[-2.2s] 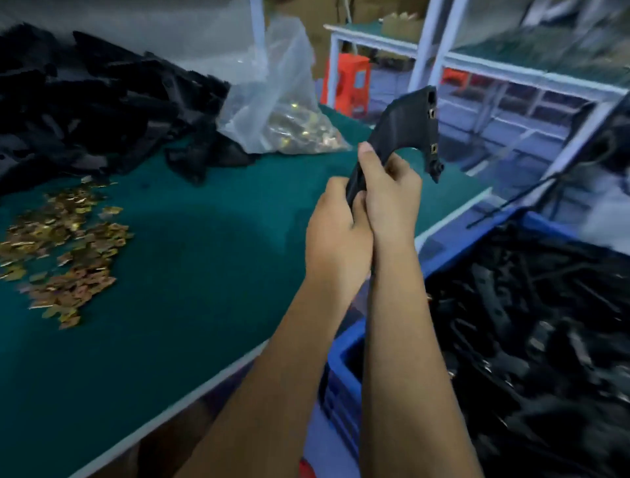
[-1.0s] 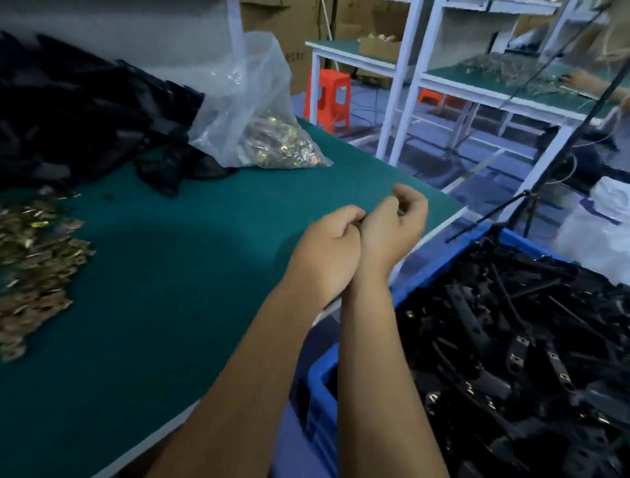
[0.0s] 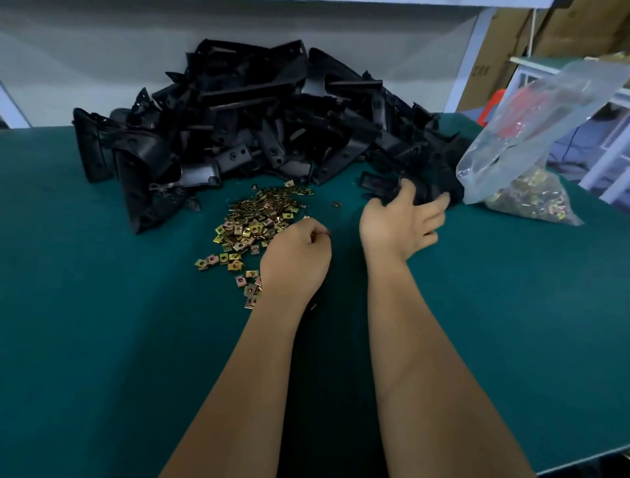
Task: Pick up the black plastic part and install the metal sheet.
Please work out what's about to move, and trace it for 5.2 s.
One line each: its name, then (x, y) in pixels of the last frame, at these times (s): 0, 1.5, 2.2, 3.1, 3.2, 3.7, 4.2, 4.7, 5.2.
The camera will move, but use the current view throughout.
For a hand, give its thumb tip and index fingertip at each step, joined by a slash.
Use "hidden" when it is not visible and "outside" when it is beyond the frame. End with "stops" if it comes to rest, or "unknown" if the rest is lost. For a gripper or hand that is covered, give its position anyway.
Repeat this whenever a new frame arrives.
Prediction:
black angled plastic part: (411, 183) (276, 179) (273, 188) (213, 195) (189, 198) (192, 201) (207, 199) (183, 209) (184, 209)
left hand: (317, 233)/(332, 232) (247, 216)/(240, 179) (252, 210)/(261, 195) (257, 197)/(247, 193) (231, 193)/(217, 193) (240, 196)/(216, 197) (258, 201)/(232, 198) (233, 198)/(206, 201) (236, 198)/(209, 201)
right hand: (378, 205)/(402, 182) (278, 197)/(292, 178) (233, 210)/(249, 196) (327, 189)/(313, 183) (349, 194)/(338, 184) (260, 242)/(266, 221) (278, 225)/(269, 208) (265, 247)/(266, 229) (252, 246)/(256, 232)

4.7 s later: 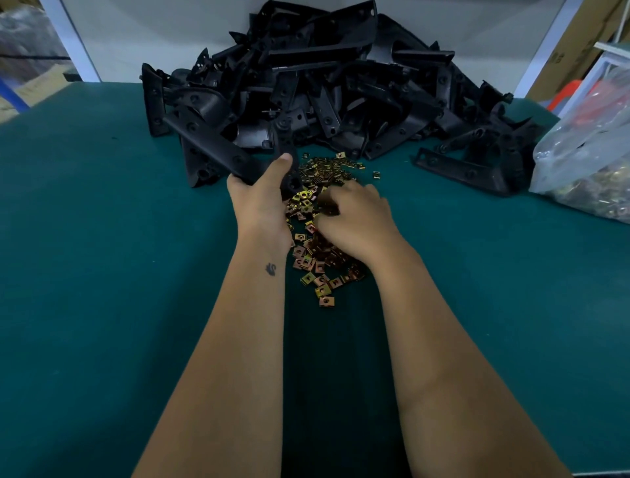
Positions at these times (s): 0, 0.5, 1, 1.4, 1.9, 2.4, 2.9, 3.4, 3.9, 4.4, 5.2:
black angled plastic part: (244, 165) (245, 164) (260, 159) (283, 155) (292, 156) (289, 156) (291, 157) (290, 157) (290, 156) (294, 155) (298, 157)
yellow metal sheet clip: hidden (319, 212) (338, 161) (345, 150) (351, 156) (354, 155) (349, 155) (349, 157) (346, 155) (349, 159) hidden
left hand: (291, 160)/(263, 161) (294, 160)/(267, 162) (306, 160)/(286, 160) (325, 165)/(309, 157) (333, 170)/(318, 161) (329, 170)/(315, 161) (332, 172)/(318, 161) (330, 172)/(316, 162) (330, 173)/(317, 160) (335, 179)/(314, 162) (343, 184)/(319, 158)
right hand: (315, 213)/(316, 197) (303, 211)/(307, 198) (333, 167)/(338, 150) (345, 164)/(347, 146) (357, 157)/(351, 161) (360, 163)/(358, 152) (353, 164)/(354, 154) (352, 166)/(351, 154) (346, 167)/(346, 157) (347, 169)/(352, 160) (346, 169)/(344, 168)

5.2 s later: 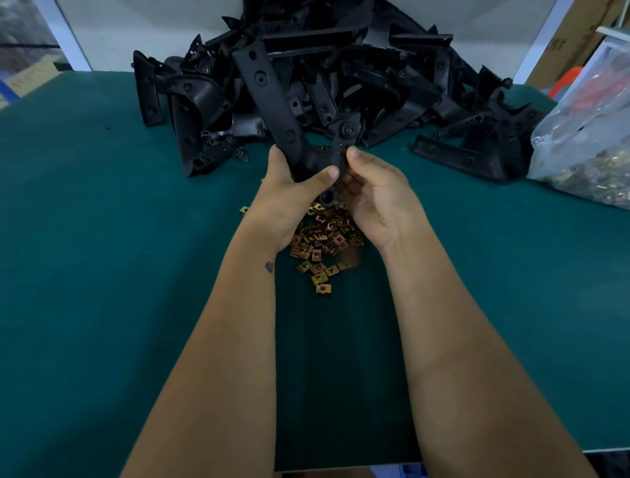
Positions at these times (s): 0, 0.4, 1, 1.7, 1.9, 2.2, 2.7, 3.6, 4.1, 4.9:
black angled plastic part: (293, 144) (298, 144) (297, 147) (236, 148) (222, 148) (231, 148) (240, 150) (230, 151) (236, 151) (245, 152)
yellow metal sheet clip: hidden hidden hidden (281, 124) (264, 121) (275, 124) (284, 127) (272, 123) (280, 126) (287, 127)
left hand: (339, 171)/(315, 145) (341, 174)/(319, 153) (341, 173)/(313, 159) (286, 145)/(261, 141) (271, 145)/(249, 141) (280, 147)/(256, 144) (289, 148)/(266, 144) (280, 146)/(259, 147) (287, 147)/(265, 146) (291, 149)/(276, 147)
right hand: (343, 156)/(340, 155) (343, 150)/(344, 155) (338, 147)/(335, 165) (362, 170)/(364, 194) (311, 204)/(339, 201) (304, 215)/(308, 197) (328, 188)/(322, 184) (325, 190)/(330, 197) (316, 200)/(315, 194) (330, 164)/(325, 154)

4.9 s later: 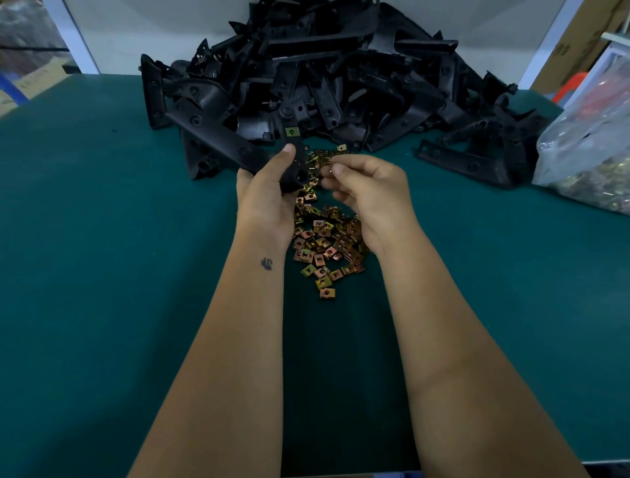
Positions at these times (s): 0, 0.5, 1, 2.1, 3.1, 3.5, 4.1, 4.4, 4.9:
black angled plastic part: (250, 156) (254, 155) (265, 151) (273, 145) (286, 137) (278, 140) (272, 132) (266, 140) (276, 143)
yellow metal sheet clip: (292, 131) (297, 132) (309, 133) (316, 127) (333, 129) (325, 128) (324, 127) (309, 118) (329, 116)
copper metal sheet clip: (330, 169) (335, 156) (336, 153) (325, 163) hidden hidden (316, 160) (312, 152) (339, 149)
left hand: (296, 153)/(281, 151) (299, 152)/(284, 154) (309, 155)/(293, 151) (314, 151)/(303, 142) (322, 156)/(311, 134) (317, 150)/(307, 139) (308, 144)/(299, 137) (298, 139)/(300, 143) (309, 151)/(301, 141)
right hand: (334, 169)/(330, 158) (339, 161)/(334, 148) (342, 163)/(336, 151) (326, 168)/(329, 156) (321, 167)/(328, 170) (317, 162)/(318, 169) (312, 163)/(317, 170) (336, 136)/(313, 157) (327, 151)/(333, 151)

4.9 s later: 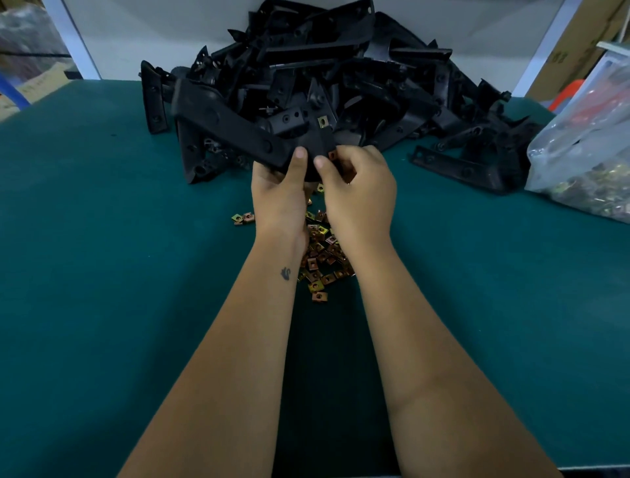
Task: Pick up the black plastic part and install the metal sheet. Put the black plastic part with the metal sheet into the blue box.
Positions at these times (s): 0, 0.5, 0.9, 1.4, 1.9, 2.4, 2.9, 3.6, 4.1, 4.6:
black angled plastic part: (271, 148) (305, 135) (577, 221) outside hidden hidden hidden hidden hidden hidden
black angled plastic part: (476, 174) (476, 174) (476, 174) (476, 174) (476, 174) (476, 174) (477, 167) (357, 117) (310, 118) (272, 111)
yellow metal sheet clip: (323, 122) (349, 87) outside outside hidden hidden hidden hidden hidden hidden
copper metal sheet clip: (333, 155) (371, 121) outside hidden hidden hidden hidden hidden hidden hidden
left hand: (303, 156)/(296, 146) (314, 139)/(313, 137) (596, 228)/(604, 237) outside outside outside (246, 176)/(256, 183) (272, 142)/(319, 160) (302, 176)/(311, 158) (240, 169)/(258, 164)
right hand: (320, 156)/(327, 157) (348, 145)/(348, 147) (615, 234)/(617, 227) outside outside outside (440, 176)/(453, 150) (342, 161)/(337, 136) (375, 154)/(377, 127) (337, 201)/(342, 192)

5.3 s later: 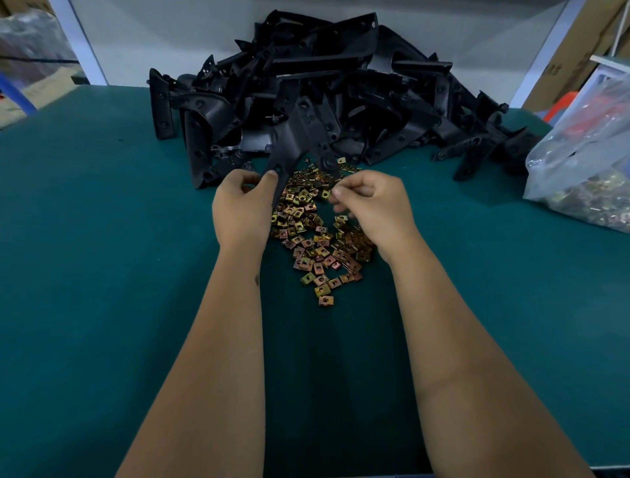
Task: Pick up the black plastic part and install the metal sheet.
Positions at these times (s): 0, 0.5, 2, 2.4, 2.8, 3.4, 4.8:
black angled plastic part: (291, 143) (317, 164) (333, 166) (332, 166) (330, 161) (321, 159) (279, 136)
copper metal sheet clip: (334, 192) (359, 166) (363, 167) (362, 167) (361, 160) (353, 150) (294, 112)
left hand: (270, 167)/(269, 180) (287, 179)/(282, 190) (304, 187)/(288, 197) (306, 187)/(290, 197) (304, 183)/(290, 194) (297, 178)/(287, 191) (261, 163)/(257, 181)
right hand: (336, 191)/(333, 189) (361, 175)/(357, 162) (341, 166)/(361, 164) (345, 162)/(360, 165) (343, 158)/(355, 164) (344, 159)/(348, 160) (293, 214)/(295, 214)

